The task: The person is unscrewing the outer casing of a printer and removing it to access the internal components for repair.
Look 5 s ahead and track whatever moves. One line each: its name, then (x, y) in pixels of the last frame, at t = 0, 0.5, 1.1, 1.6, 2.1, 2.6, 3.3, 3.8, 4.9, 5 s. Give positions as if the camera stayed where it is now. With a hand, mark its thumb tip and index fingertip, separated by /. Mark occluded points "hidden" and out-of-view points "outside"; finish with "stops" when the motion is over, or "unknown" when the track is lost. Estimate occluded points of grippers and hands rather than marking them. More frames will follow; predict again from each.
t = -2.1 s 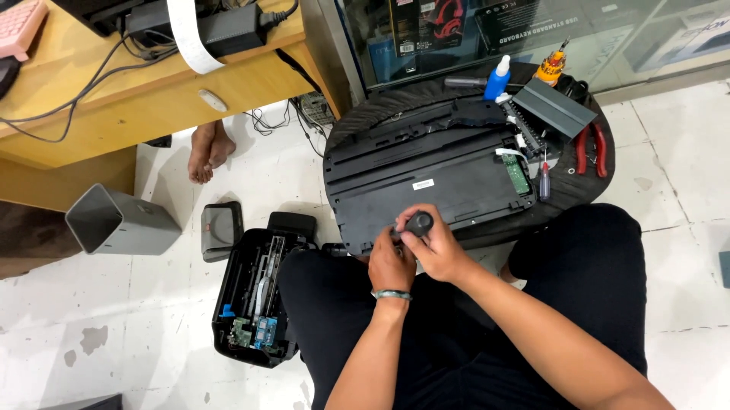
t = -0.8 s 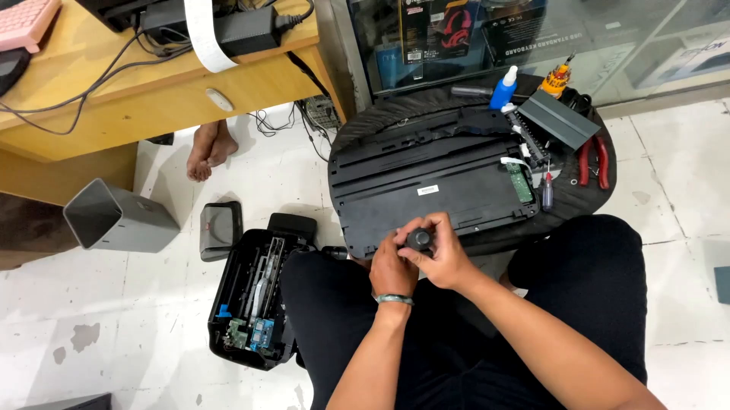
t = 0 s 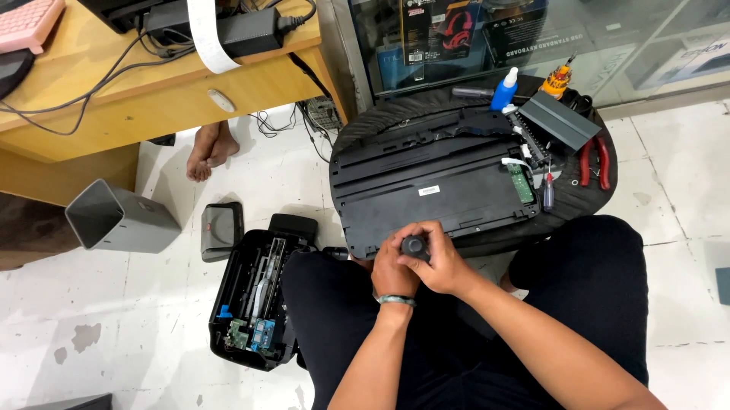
black-handled screwdriver: (413, 246) (418, 243) (415, 235) (414, 236) (411, 230) (396, 246) (402, 235) (404, 237) (408, 240) (410, 239)
left hand: (413, 252)/(401, 234) (409, 256)/(402, 237) (408, 251)/(406, 237) (405, 250)/(403, 237) (408, 247)/(401, 235) (409, 244)/(403, 236) (406, 244)/(399, 229) (410, 244)/(400, 233) (343, 232)/(346, 241) (342, 236)/(345, 242)
right hand: (395, 258)/(410, 237) (397, 252)/(412, 231) (401, 248)/(413, 228) (397, 250)/(400, 225) (412, 243)/(406, 208) (382, 257)/(392, 234) (393, 249)/(394, 222) (391, 252)/(401, 228) stops

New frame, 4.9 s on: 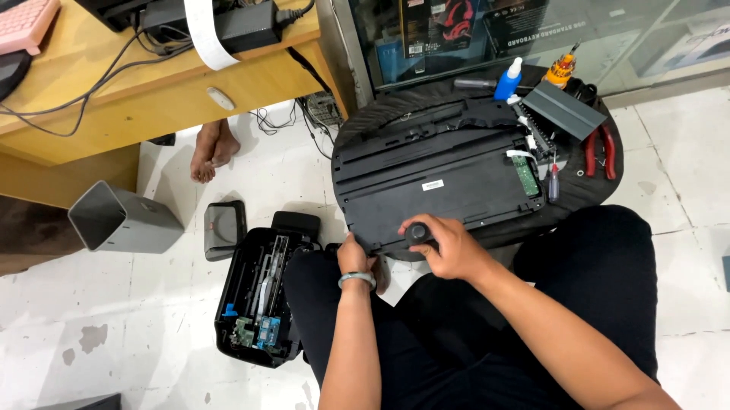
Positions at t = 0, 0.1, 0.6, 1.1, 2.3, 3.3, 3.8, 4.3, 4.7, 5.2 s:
black-handled screwdriver: (416, 235) (418, 234) (418, 241) (409, 229) (418, 228) (620, 161) (613, 161) (612, 159) (608, 159) (516, 198)
left hand: (349, 229)/(351, 238) (348, 233)/(350, 238) (350, 241)/(351, 241) (352, 238)/(352, 236) (351, 232)/(350, 232) (439, 222)/(447, 217) (473, 238)/(483, 239) (472, 236)/(481, 239) (474, 240)/(484, 242) (472, 227)/(473, 218)
right hand: (404, 245)/(403, 224) (403, 248)/(404, 226) (403, 248)/(413, 233) (395, 234)/(397, 224) (397, 234)/(402, 219) (605, 165)/(615, 160) (606, 170)/(608, 161) (600, 165)/(611, 155) (602, 168)/(608, 158) (512, 201)/(504, 181)

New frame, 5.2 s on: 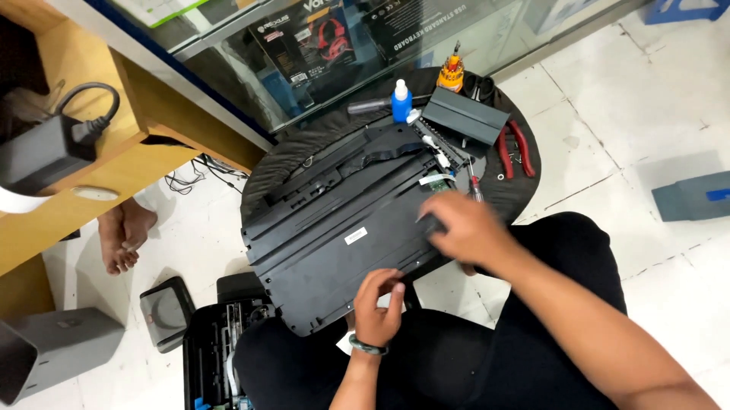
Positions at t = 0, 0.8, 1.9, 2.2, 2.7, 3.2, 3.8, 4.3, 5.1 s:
black-handled screwdriver: (438, 230) (406, 257) (327, 281) (322, 281) (318, 286) (318, 294) (316, 300) (301, 312) (272, 312)
left hand: (400, 284)/(399, 272) (373, 277)/(370, 271) (299, 322)/(292, 315) (299, 321)/(292, 315) (297, 324)/(294, 316) (296, 325)/(294, 317) (295, 324)/(293, 315) (297, 324)/(292, 317) (301, 322)/(294, 316)
right hand: (434, 235)/(422, 214) (380, 270)/(386, 260) (350, 234)/(321, 255) (342, 238)/(317, 261) (335, 248)/(313, 271) (335, 260)/(312, 281) (331, 270)/(309, 290) (312, 290)/(294, 307) (283, 289)/(265, 304)

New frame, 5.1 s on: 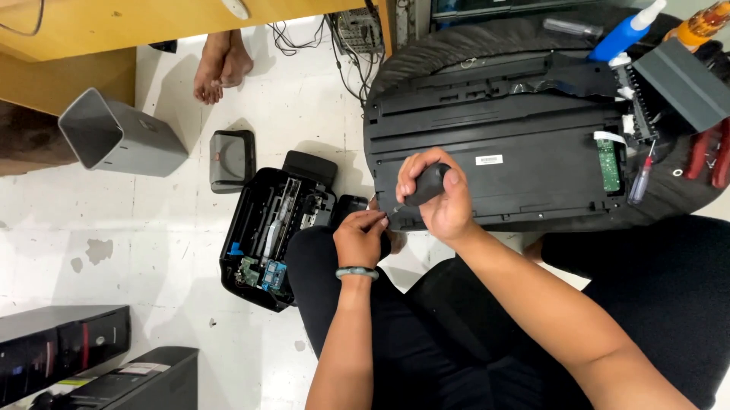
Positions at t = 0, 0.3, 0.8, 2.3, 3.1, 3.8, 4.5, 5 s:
black-handled screwdriver: (422, 188) (417, 188) (417, 188) (380, 219) (375, 211) (382, 219) (383, 224) (384, 228)
left hand: (386, 221)/(383, 212) (387, 221)/(382, 212) (387, 220)/(383, 213) (382, 216)/(370, 203) (383, 212)/(368, 200) (380, 209)/(373, 195) stops
right hand: (453, 169)/(413, 178) (447, 167)/(408, 177) (444, 166)/(408, 177) (382, 211)/(359, 208) (360, 223)/(370, 197) (388, 247)/(385, 202) (356, 239)/(353, 218) (395, 231)/(366, 218)

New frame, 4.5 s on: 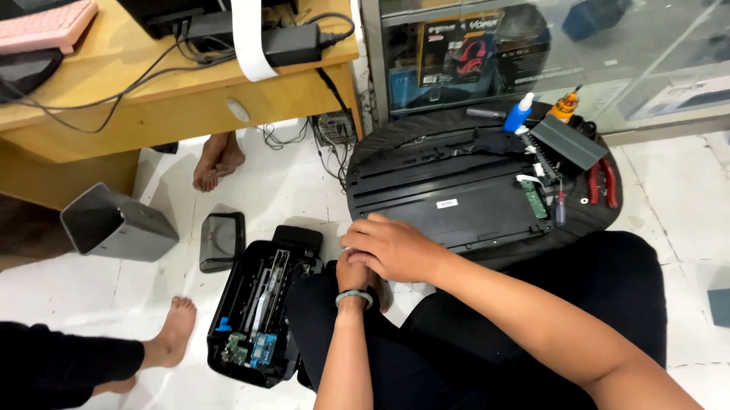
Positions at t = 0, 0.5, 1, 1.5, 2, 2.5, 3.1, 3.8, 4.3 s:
black-handled screwdriver: (369, 246) (370, 248) (384, 238) (371, 254) (367, 261) (371, 253) (373, 258) (376, 251) (367, 250)
right hand: (349, 259)/(345, 244) (379, 249)/(356, 241) (364, 241)/(371, 222) (353, 265)/(370, 245) (351, 273)/(357, 251) (368, 263)/(357, 244) (375, 270)/(355, 246) (382, 257)/(360, 244) (350, 269)/(364, 244)

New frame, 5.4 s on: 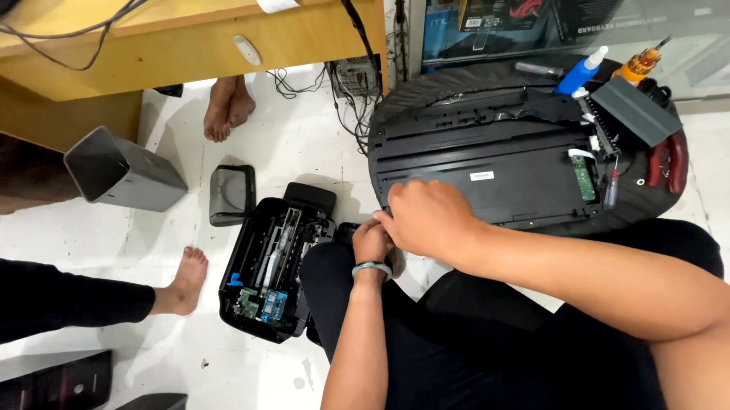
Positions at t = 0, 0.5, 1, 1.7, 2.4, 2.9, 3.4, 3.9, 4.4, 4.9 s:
black-handled screwdriver: (386, 214) (390, 223) (573, 158) (621, 166) (673, 173) (635, 176) (684, 175) (698, 172) (694, 172) (662, 189)
flat black printer scanner assembly: (481, 165) (481, 165) (487, 167) (499, 173) (521, 163) (522, 160) (525, 156) (521, 151) (517, 152) (514, 165)
left hand: (387, 229)/(381, 223) (383, 229)/(382, 218) (389, 216)/(380, 211) (390, 194)/(380, 205) (384, 183)/(389, 185) (379, 183)/(389, 182) (382, 175)/(395, 174) (382, 183)/(399, 171) (389, 184)/(405, 179) (413, 210)/(401, 182)
right hand: (380, 213)/(411, 211) (385, 230)/(400, 215) (600, 199)/(591, 184) (593, 189)/(605, 193) (627, 178)/(630, 181) (598, 191)/(600, 192) (646, 171)/(645, 183) (660, 166)/(655, 153) (665, 166)/(647, 156) (610, 197)/(629, 199)

